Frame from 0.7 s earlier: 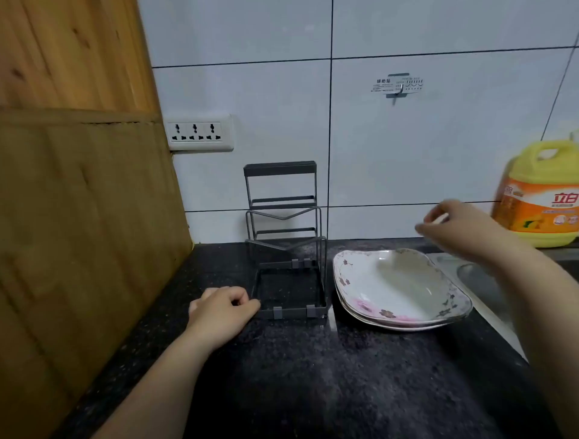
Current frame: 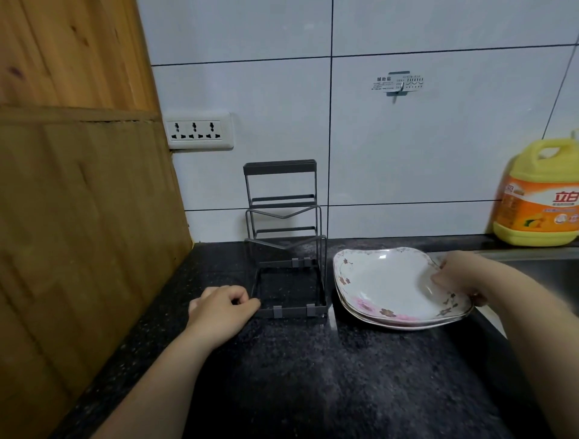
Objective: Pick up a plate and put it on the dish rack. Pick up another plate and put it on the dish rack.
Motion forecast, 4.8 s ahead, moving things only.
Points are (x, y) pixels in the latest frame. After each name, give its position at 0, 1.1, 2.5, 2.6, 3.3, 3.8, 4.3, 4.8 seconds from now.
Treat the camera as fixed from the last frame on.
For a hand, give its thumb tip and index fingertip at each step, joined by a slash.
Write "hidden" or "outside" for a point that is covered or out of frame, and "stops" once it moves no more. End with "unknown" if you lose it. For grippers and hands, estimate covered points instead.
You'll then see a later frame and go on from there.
white square floral plate: (400, 284) (439, 246) (292, 177) (289, 179) (274, 212) (275, 216) (281, 219) (281, 219)
right hand: (441, 279)/(447, 282) (479, 206)/(482, 212) (361, 186)/(342, 157) (356, 186)/(340, 163) (337, 211)/(322, 193) (335, 215)/(320, 193) (367, 224)/(353, 193) (429, 261)/(433, 266)

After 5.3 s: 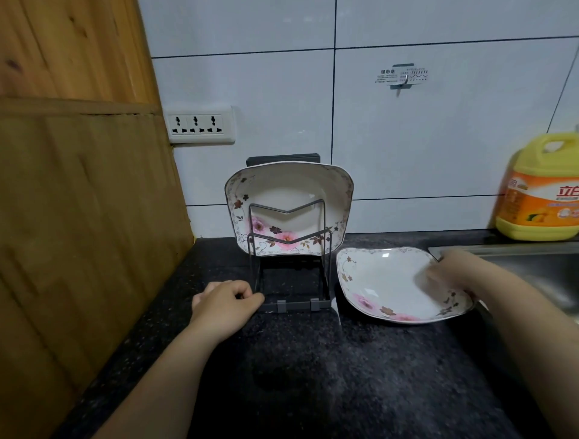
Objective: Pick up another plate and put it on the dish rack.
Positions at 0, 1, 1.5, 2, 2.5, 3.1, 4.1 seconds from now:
white square floral plate: (404, 284) (419, 253) (438, 170) (456, 77) (340, 153) (311, 205) (284, 250)
right hand: (426, 275)/(437, 275) (459, 222)/(458, 235) (487, 164)/(492, 122) outside (406, 161)/(444, 156) (380, 207)/(390, 205) (349, 237)/(353, 241)

